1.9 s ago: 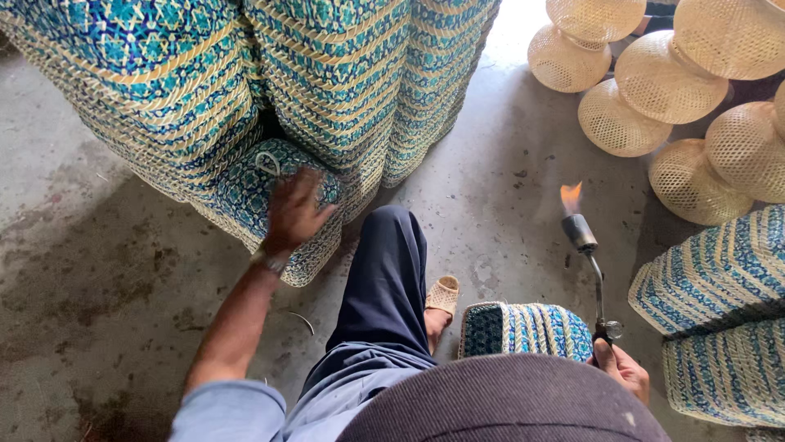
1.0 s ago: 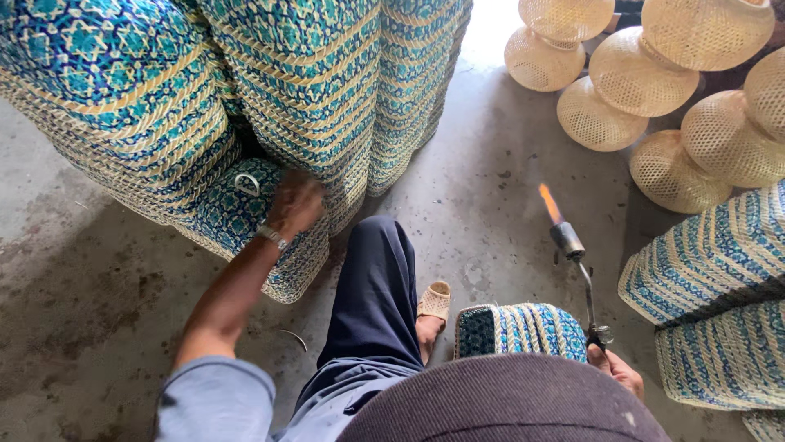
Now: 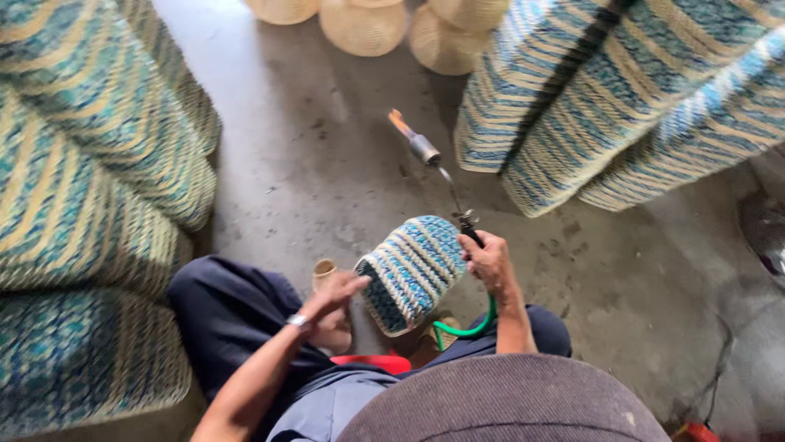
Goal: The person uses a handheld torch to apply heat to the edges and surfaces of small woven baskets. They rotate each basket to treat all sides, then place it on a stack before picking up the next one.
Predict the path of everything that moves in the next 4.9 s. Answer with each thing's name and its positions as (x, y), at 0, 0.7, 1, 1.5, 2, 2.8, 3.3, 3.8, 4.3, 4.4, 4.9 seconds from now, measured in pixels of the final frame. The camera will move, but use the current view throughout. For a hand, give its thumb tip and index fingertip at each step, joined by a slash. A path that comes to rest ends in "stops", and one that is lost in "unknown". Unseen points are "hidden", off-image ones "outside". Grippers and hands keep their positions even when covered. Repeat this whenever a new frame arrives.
handheld gas torch: (451, 190) (452, 204) (462, 193) (463, 192) (476, 208) (468, 209) (452, 202) (462, 212) (450, 193) (454, 193) (465, 186)
blue woven basket with loop handle: (390, 292) (363, 265) (361, 253) (357, 269) (350, 278) (348, 276) (354, 276) (333, 257) (364, 275) (364, 276) (362, 260)
small blue woven basket: hidden hidden hidden hidden hidden (487, 261) (493, 331) (523, 339) stops
left hand: (357, 282)/(361, 278) (389, 256)/(391, 254) (373, 251)/(378, 251) (372, 264)/(373, 254) (364, 269)/(365, 262) (347, 270)/(349, 259) (357, 272)/(359, 268) (373, 285)/(369, 288) (376, 266)/(371, 270) (380, 269)/(376, 269) (366, 245)/(363, 243)
right hand: (459, 235)/(461, 246) (452, 245)/(461, 250) (442, 238)/(461, 244) (427, 237)/(461, 238) (445, 241)/(463, 254) (455, 243)/(471, 245) (433, 247)/(457, 248) (441, 255)/(460, 259) (422, 249)/(452, 251) (422, 248)/(454, 249) (446, 232)/(461, 234)

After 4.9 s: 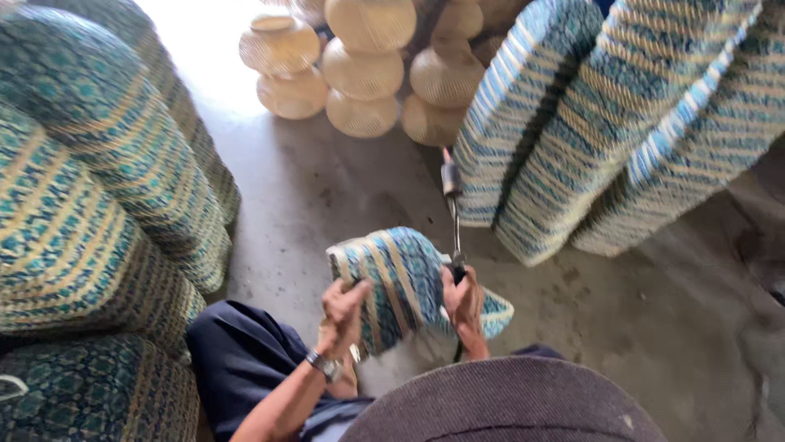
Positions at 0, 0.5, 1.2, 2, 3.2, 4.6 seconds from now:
handheld gas torch: (455, 227) (423, 208) (436, 223) (405, 224) (389, 267) (397, 259)
blue woven basket with loop handle: (365, 295) (362, 288) (366, 298) (343, 279) (263, 252) (262, 262)
small blue woven basket: hidden hidden (408, 255) (311, 291) stops
square blue woven basket: hidden hidden hidden (383, 282) (404, 351) (404, 351)
left hand: (369, 282)/(366, 281) (377, 281)/(375, 273) (368, 294)/(367, 288) (357, 266)/(366, 263) (275, 249)/(278, 226) (186, 233)/(200, 245)
right hand: (442, 269)/(456, 271) (399, 262)/(432, 255) (432, 266)/(450, 273) (392, 282)/(417, 279) (427, 300)/(431, 307) (439, 292)/(443, 303)

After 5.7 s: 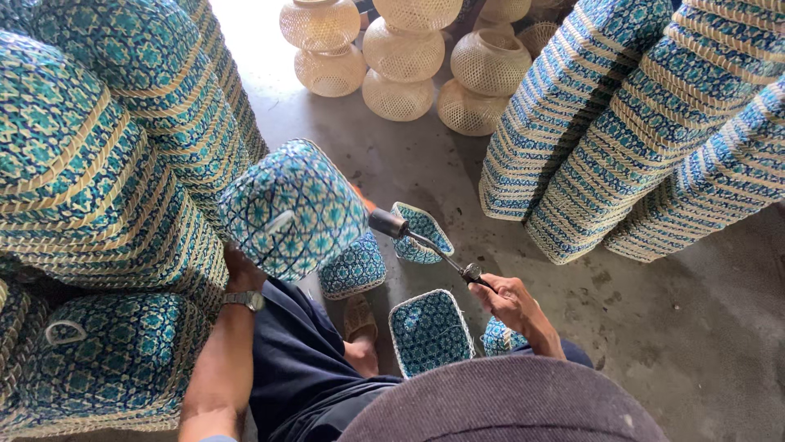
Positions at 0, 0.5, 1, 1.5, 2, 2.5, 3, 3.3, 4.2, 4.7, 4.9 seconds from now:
handheld gas torch: (435, 250) (429, 245) (426, 249) (438, 241) (440, 235) (422, 245) (433, 253) (432, 239) (414, 266) (438, 240) (424, 262)
blue woven basket with loop handle: (292, 211) (306, 201) (306, 195) (301, 192) (312, 216) (319, 225) (320, 226) (334, 223) (324, 207) (331, 215) (324, 197)
left hand: (241, 229)/(258, 220) (267, 230)/(279, 217) (266, 224)/(277, 214) (234, 212)/(259, 206) (243, 204)/(252, 222) (270, 203)/(278, 213) (261, 208)/(273, 214) (300, 226)/(311, 222) (298, 219)/(303, 209) (293, 223)/(303, 211) (281, 212)/(294, 199)
right hand: (474, 286)/(474, 295) (463, 283)/(464, 290) (459, 291)/(459, 295) (472, 284)/(475, 297) (476, 275)/(476, 288) (466, 280)/(466, 290) (469, 287)/(469, 301) (463, 277)/(462, 284) (459, 293)/(457, 298) (465, 284)/(462, 290) (466, 291)/(465, 301)

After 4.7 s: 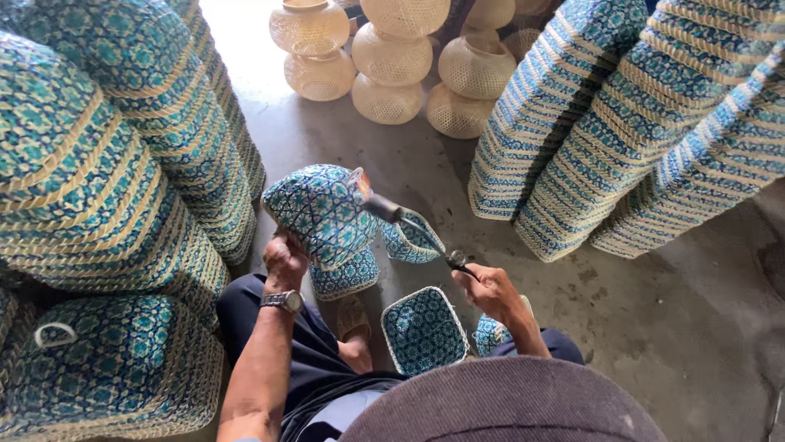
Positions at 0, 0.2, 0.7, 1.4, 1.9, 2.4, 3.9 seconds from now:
handheld gas torch: (429, 236) (416, 259) (449, 241) (443, 234) (458, 217) (463, 219) (400, 257)
blue woven basket with loop handle: (321, 214) (315, 196) (326, 205) (311, 173) (335, 186) (354, 209) (392, 244)
left hand: (284, 223)/(293, 211) (271, 211)/(284, 198) (274, 192)/(285, 189) (325, 231)/(331, 223) (333, 254)/(343, 244) (355, 275)/(364, 261) (349, 258)/(356, 246)
right hand: (457, 279)/(454, 286) (458, 286)/(458, 296) (484, 276)/(485, 292) (470, 274)/(475, 279) (479, 249)/(486, 259) (479, 253)/(481, 261) (440, 285)/(437, 284)

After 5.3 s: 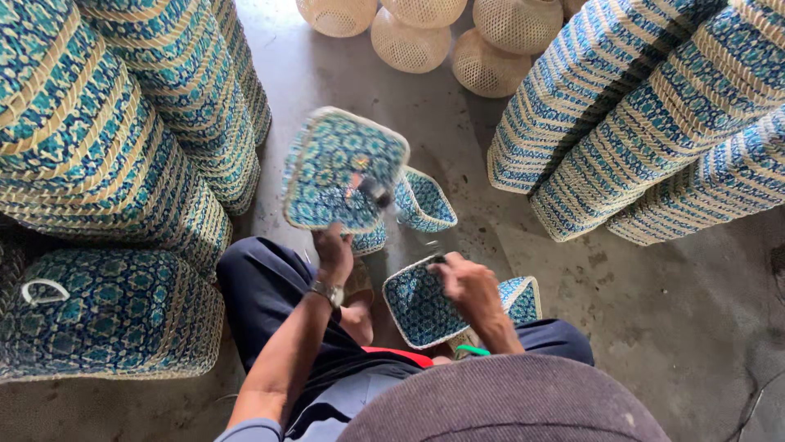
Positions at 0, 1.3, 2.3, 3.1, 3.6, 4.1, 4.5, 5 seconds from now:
handheld gas torch: (411, 230) (463, 208) (447, 220) (476, 220) (502, 215) (477, 240) (477, 238) (452, 212)
blue woven basket with loop handle: (343, 172) (332, 157) (389, 187) (376, 199) (357, 205) (343, 188) (339, 190) (365, 213)
left hand: (349, 236)/(343, 228) (319, 210)/(324, 205) (352, 213)/(358, 210) (332, 203)/(331, 202) (307, 196)/(308, 185) (285, 167)/(290, 159) (281, 169)/(284, 160) (311, 194)/(312, 189)
right hand: (441, 267)/(444, 268) (489, 247)/(489, 249) (466, 253)/(464, 254) (493, 264)/(493, 263) (522, 273)/(520, 296) (513, 281)/(516, 305) (515, 276)/(518, 302) (497, 255)/(497, 275)

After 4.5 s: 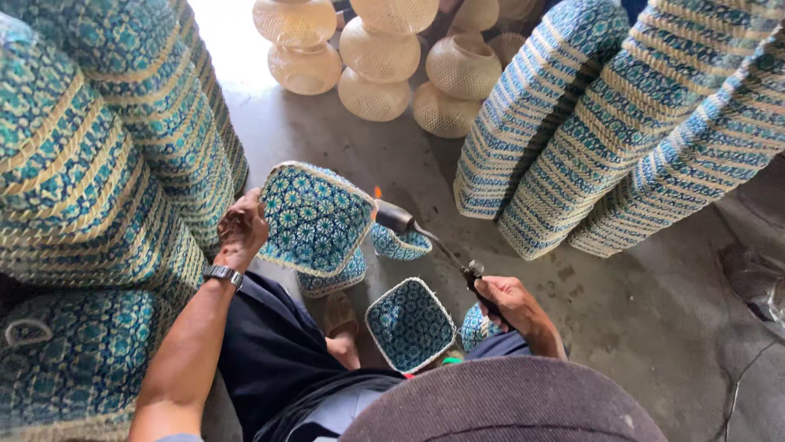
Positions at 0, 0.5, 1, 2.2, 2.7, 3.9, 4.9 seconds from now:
handheld gas torch: (442, 248) (415, 226) (473, 218) (409, 241) (378, 246) (374, 238) (417, 218)
blue woven basket with loop handle: (314, 219) (341, 238) (364, 223) (371, 232) (358, 225) (344, 206) (326, 203)
left hand: (258, 204)/(260, 196) (289, 225)/(289, 220) (345, 265)/(345, 256) (336, 257)/(342, 249) (330, 250)/(326, 237) (342, 262)/(333, 257) (293, 232)/(294, 229)
right hand: (479, 278)/(485, 302) (459, 260)/(462, 278) (446, 258)/(452, 267) (444, 275)/(440, 276) (414, 282)/(415, 286) (405, 265)/(409, 269) (443, 256)/(448, 276)

